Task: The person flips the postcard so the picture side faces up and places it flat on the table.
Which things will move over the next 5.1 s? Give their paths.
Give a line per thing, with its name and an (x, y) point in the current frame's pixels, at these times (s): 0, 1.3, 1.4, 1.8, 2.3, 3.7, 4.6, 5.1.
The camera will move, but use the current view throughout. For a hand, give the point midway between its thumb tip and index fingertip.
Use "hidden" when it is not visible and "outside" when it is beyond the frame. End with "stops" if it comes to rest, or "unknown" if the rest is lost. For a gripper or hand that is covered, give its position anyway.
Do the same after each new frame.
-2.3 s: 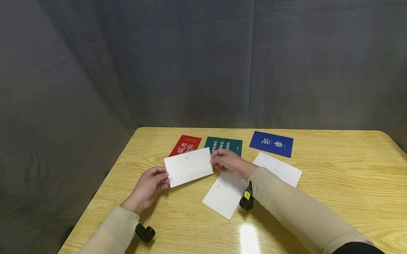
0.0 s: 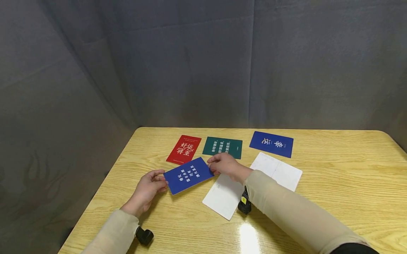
left hand: (170, 174) (172, 180) (172, 180) (174, 181) (185, 184) (205, 192) (214, 186) (215, 185)
right hand: (209, 163) (208, 165) (208, 166) (209, 164) (217, 160) (235, 168) (241, 181) (241, 181)

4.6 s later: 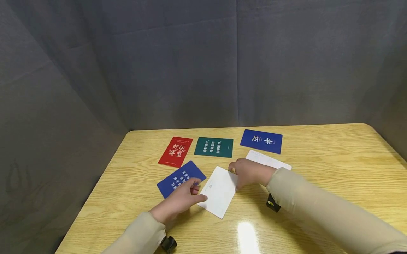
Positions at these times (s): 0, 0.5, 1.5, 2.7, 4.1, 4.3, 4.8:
green postcard with ornate corners and a white back: (219, 191) (218, 191) (218, 192) (219, 181) (212, 172) stops
left hand: (206, 186) (207, 185) (210, 183) (202, 182) (195, 176) stops
right hand: (232, 179) (233, 179) (229, 179) (233, 168) (232, 163) stops

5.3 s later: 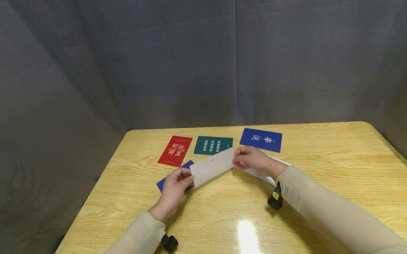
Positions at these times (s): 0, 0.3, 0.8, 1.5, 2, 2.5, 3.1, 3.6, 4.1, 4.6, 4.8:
green postcard with ornate corners and a white back: (212, 167) (214, 166) (222, 170) (225, 186) (223, 187) (221, 191) stops
left hand: (195, 173) (196, 173) (202, 180) (216, 200) (213, 202) (214, 199) (214, 183) (224, 174) (232, 163) (239, 158) (243, 158)
right hand: (233, 156) (234, 155) (236, 156) (234, 165) (232, 166) (232, 167) (238, 164) (250, 161) (265, 159) (274, 160) (275, 164)

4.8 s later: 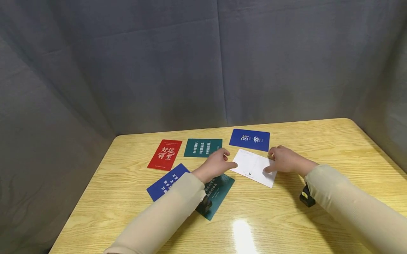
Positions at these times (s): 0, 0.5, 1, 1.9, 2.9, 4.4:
orange postcard with a white back: (254, 167) (254, 167) (254, 168) (253, 167) (250, 157) (250, 153)
left hand: (232, 159) (236, 160) (236, 160) (234, 160) (229, 154) (227, 150)
right hand: (264, 163) (264, 165) (264, 165) (264, 160) (268, 152) (268, 151)

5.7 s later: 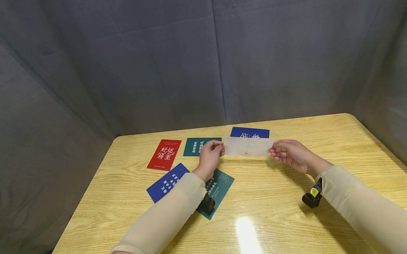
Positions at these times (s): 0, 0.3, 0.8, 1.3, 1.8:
orange postcard with a white back: (248, 147) (249, 149) (249, 158) (252, 163) (253, 164)
left hand: (223, 144) (223, 144) (226, 150) (231, 153) (235, 155)
right hand: (268, 146) (269, 148) (268, 154) (269, 161) (271, 163)

